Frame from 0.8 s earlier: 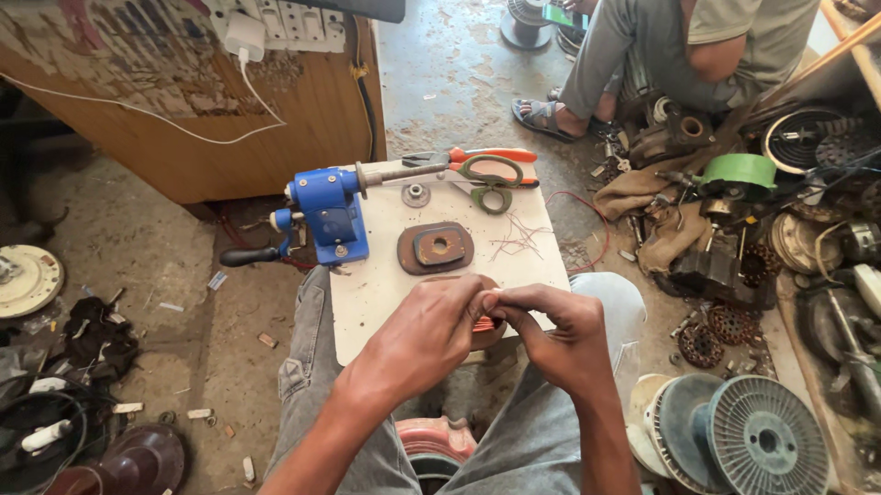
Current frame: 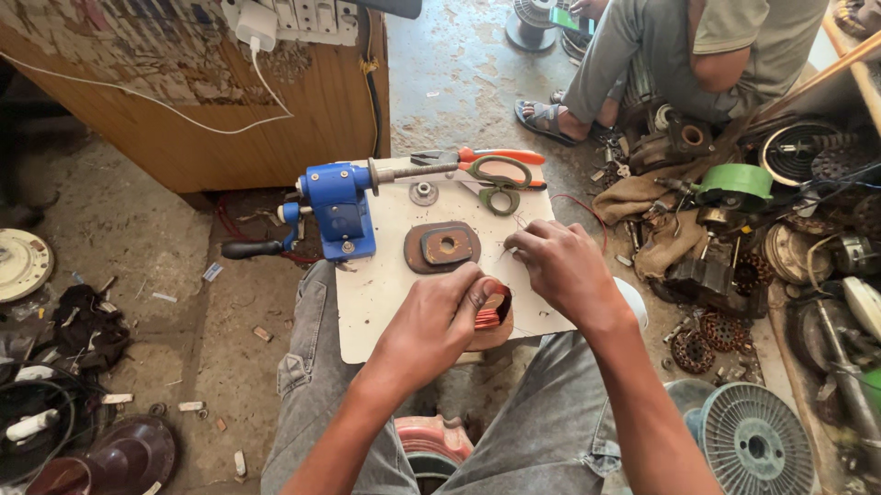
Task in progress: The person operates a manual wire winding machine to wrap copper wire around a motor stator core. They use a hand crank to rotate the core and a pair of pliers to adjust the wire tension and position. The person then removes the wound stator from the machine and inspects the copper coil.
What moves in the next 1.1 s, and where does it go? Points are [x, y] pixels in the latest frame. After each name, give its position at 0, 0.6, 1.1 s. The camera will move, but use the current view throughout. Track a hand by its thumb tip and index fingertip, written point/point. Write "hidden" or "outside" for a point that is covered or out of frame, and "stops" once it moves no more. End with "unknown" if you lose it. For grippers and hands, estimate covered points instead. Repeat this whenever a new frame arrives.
short thin tie wire: [501, 253] [524, 281] [495, 286]
right hand: [521, 253]/[510, 247] [543, 262]/[546, 257] [497, 292]/[506, 283]

